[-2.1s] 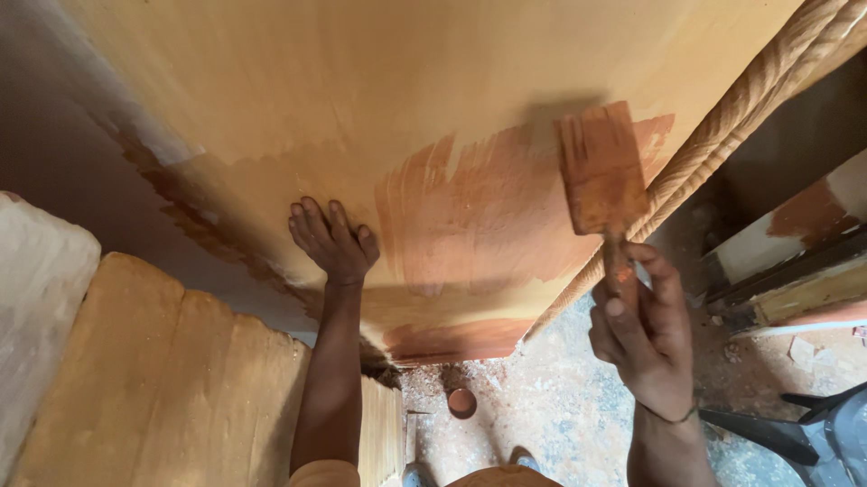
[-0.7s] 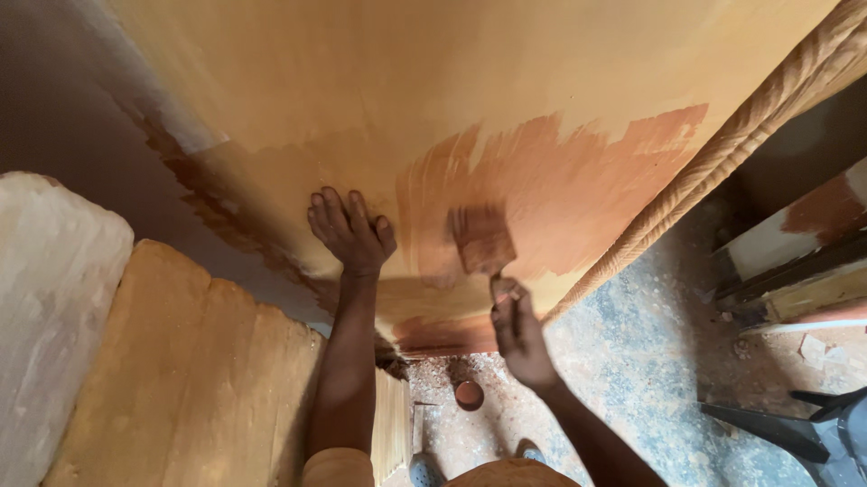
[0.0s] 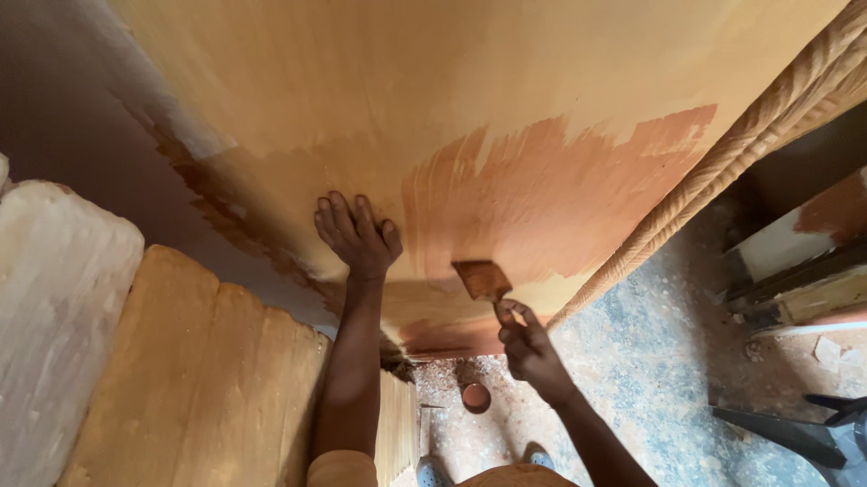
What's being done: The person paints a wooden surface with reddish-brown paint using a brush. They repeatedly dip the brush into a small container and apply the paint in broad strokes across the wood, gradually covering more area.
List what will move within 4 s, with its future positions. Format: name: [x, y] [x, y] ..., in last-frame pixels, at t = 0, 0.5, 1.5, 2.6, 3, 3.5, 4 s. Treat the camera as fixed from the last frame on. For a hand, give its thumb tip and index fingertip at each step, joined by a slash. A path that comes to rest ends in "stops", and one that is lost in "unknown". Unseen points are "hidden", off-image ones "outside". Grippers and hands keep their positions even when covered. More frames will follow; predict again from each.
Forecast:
wide paint brush: [489, 288] [607, 221] [695, 213] [458, 326] [419, 319] [444, 311] [313, 333]
left hand: [385, 221]/[357, 194] [383, 218]/[353, 190] [374, 204]/[343, 177] [484, 361]/[489, 352] [441, 361]/[429, 338] [428, 351]/[455, 341] [340, 366]/[336, 344]
right hand: [506, 335]/[501, 306] [599, 272]/[609, 248] [698, 284]/[706, 241] [514, 354]/[506, 316] [505, 233]/[518, 192] [499, 233]/[516, 195] [500, 236]/[513, 201]

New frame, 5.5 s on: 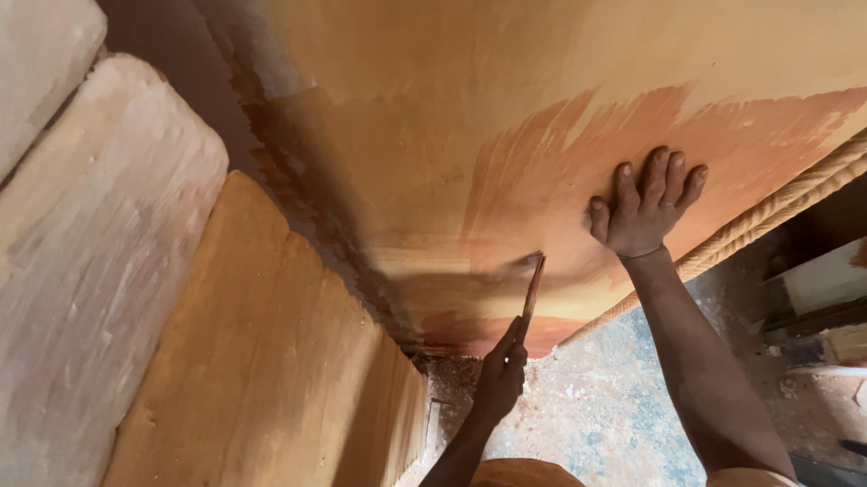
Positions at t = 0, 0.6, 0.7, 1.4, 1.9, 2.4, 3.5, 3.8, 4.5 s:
wide paint brush: [530, 300] [389, 296] [413, 282] [422, 279] [475, 266] [455, 266] [442, 262] [392, 268] [405, 252]
left hand: [525, 346]/[521, 316] [410, 321]/[393, 297] [434, 318]/[418, 292] [439, 327]/[422, 299] [491, 324]/[475, 288] [468, 325]/[453, 292] [458, 318]/[455, 299] [421, 308]/[396, 282] [425, 305]/[406, 274]

